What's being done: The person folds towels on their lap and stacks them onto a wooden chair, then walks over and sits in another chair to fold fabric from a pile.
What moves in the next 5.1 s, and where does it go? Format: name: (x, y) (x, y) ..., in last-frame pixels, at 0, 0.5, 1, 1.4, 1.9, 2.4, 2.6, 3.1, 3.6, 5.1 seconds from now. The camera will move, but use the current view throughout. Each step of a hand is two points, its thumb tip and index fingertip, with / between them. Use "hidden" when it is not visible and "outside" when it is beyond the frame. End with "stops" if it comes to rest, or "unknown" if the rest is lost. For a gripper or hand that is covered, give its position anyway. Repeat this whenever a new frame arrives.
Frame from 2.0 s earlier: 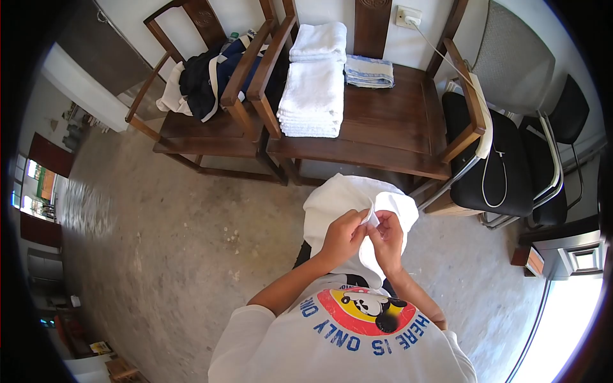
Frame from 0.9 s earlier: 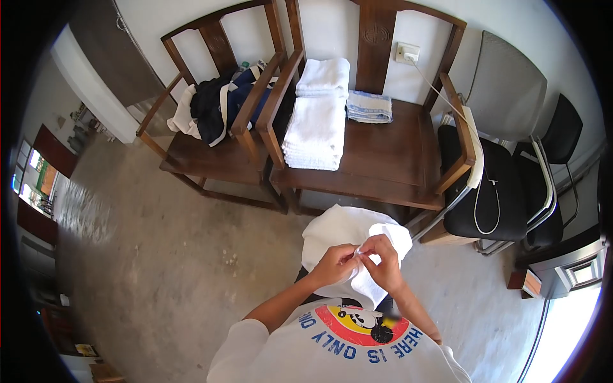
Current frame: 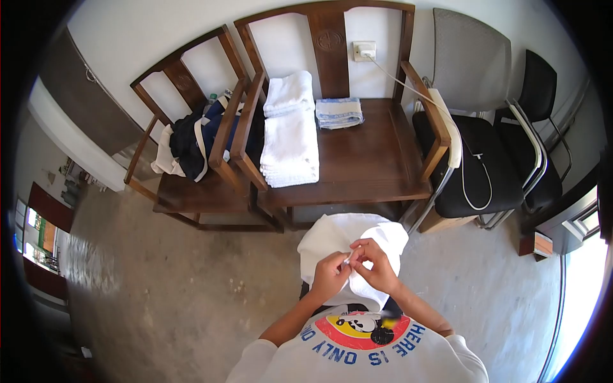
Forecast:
white towel: (351, 241) (350, 253) (331, 267) (327, 267) (355, 260) (334, 264) (344, 264) (356, 242) (356, 238) (346, 257)
left hand: (351, 265)/(353, 255) (334, 279)/(345, 276) (270, 264)/(274, 262) (295, 264)/(300, 259) (322, 272)/(330, 269) (279, 250)/(282, 246) (299, 252)/(302, 248) (321, 242)/(323, 237) (326, 236)/(329, 233) (296, 239)/(301, 236)
right hand: (354, 266)/(356, 259) (385, 249)/(385, 243) (384, 267)/(383, 266) (352, 264)/(353, 260) (409, 258)/(405, 253) (391, 249)/(394, 246) (385, 227)/(389, 223) (362, 187)/(365, 184) (360, 185)/(364, 183) (403, 234)/(406, 236)

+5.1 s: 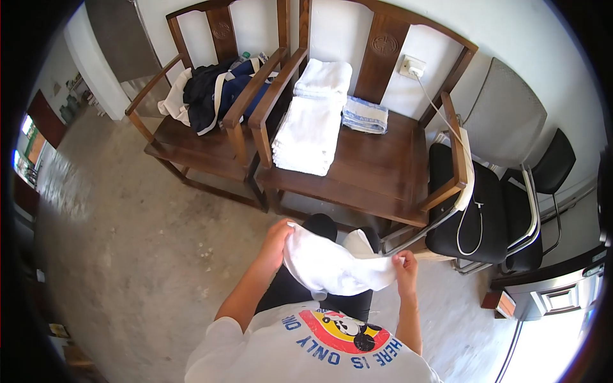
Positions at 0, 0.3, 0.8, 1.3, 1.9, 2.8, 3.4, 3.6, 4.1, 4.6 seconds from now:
white towel: (335, 262) (333, 263) (333, 270) (340, 273) (347, 271) (347, 272) (358, 262) (355, 258) (374, 256) (378, 254)
left hand: (292, 229)/(297, 228) (286, 233)/(293, 229) (289, 238)/(294, 237) (312, 254)/(313, 255) (357, 274)/(360, 261) (351, 267)/(356, 263) (300, 208)/(304, 224) (278, 186)/(289, 211) (289, 182)/(297, 208) (311, 214)/(306, 206)
right hand: (394, 256)/(397, 258) (392, 255)/(394, 257) (374, 269)/(377, 269) (361, 293)/(361, 294) (360, 277)/(359, 276) (356, 266)/(365, 254) (423, 255)/(429, 255) (438, 271)/(443, 266) (479, 246)/(474, 251) (473, 245)/(471, 250)

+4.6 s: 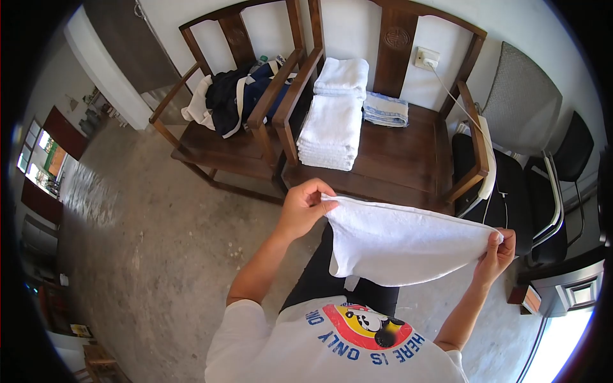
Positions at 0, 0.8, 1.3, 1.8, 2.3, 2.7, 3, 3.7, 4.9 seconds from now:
white towel: (402, 242) (395, 174) (390, 161) (357, 262) (356, 267) (359, 259) stops
left hand: (336, 204)/(331, 197) (315, 110)/(310, 108) (319, 105)/(315, 99) (289, 285)/(297, 281) (306, 248)/(307, 243) (319, 229)/(319, 230) (316, 235)/(316, 235) (311, 251)/(311, 248) (322, 249)/(319, 233)
right hand: (495, 231)/(494, 237) (499, 176)/(506, 180) (487, 169)/(496, 173) (406, 327)/(401, 318) (420, 280)/(425, 278) (412, 260)/(410, 260) (414, 258)/(411, 257) (408, 270)/(411, 269) (405, 270)/(418, 254)

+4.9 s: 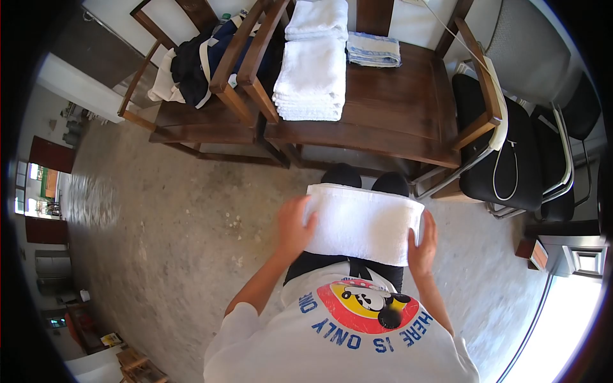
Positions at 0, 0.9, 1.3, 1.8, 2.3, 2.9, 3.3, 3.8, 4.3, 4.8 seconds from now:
white towel: (362, 224) (363, 220) (350, 223) (352, 222) (352, 221) (357, 223) (358, 225) (371, 213) (369, 215) (364, 206)
left hand: (317, 216)/(311, 198) (337, 225)/(334, 199) (342, 237)/(338, 209) (347, 247)/(358, 231) (332, 255)/(343, 237) (311, 215)/(315, 214) (314, 214)/(318, 199) (365, 214)/(365, 188) (362, 215)/(361, 187) (367, 229)/(364, 187)
right hand: (412, 232)/(425, 213) (393, 240)/(398, 219) (388, 246)/(397, 224) (371, 262)/(360, 233) (380, 263)/(375, 241) (405, 241)/(406, 236) (412, 243)/(411, 225) (370, 236)/(372, 200) stops

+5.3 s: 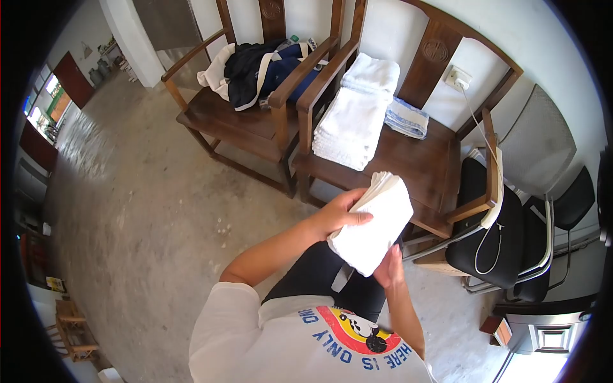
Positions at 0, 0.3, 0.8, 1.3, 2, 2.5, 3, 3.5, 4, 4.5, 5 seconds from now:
white towel: (374, 223) (379, 134) (358, 115) (354, 122) (351, 122) (351, 122) (351, 122) (351, 122) (351, 122) hidden hidden
left hand: (374, 219)/(381, 194) (369, 120)/(367, 103) (360, 110)/(359, 89) (362, 121)/(369, 104) (361, 149)/(360, 130) (345, 244)/(331, 216) (350, 268)/(344, 234) (306, 270)/(285, 245) (243, 295)/(219, 279) (232, 298)/(213, 285) (227, 307)/(211, 294)
right hand: (397, 246)/(376, 230) (403, 144)/(398, 134) (375, 113)/(381, 112) (391, 138)/(400, 130) (383, 240)/(388, 232) (374, 238)/(379, 229) (376, 253)/(388, 236) (378, 252)/(391, 233) (374, 250)/(385, 232) (279, 302)/(268, 288) (248, 314)/(237, 303)

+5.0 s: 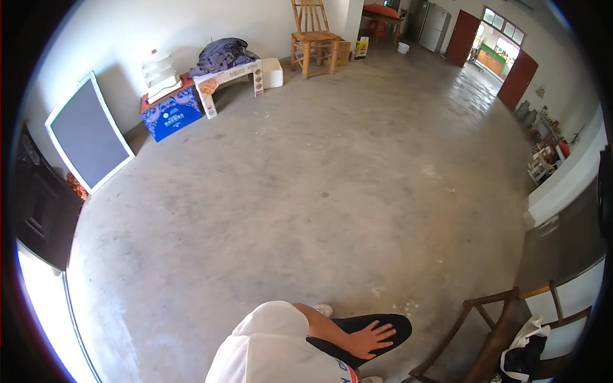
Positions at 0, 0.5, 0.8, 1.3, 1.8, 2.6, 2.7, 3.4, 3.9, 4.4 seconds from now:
small wooden stool with blue seat: hidden hidden hidden (307, 348) (307, 362) (441, 260) (440, 247) (373, 132) (339, 92) (320, 81)
left hand: (372, 355)/(391, 346) (374, 355)/(381, 354) (372, 359)/(379, 356) (306, 370)/(317, 363) (302, 365)/(314, 358) (245, 237)/(247, 239) (221, 228)/(224, 233) (228, 76)/(230, 80) (222, 83)/(220, 89) (226, 51)/(226, 54)
right hand: (345, 348)/(357, 337) (356, 346)/(363, 332) (360, 349)/(363, 332) (339, 360)/(337, 342) (336, 374)/(336, 356) (439, 233)/(454, 235) (433, 214)/(447, 217) (379, 103)/(389, 107) (340, 66)/(349, 68) (312, 54)/(319, 56)

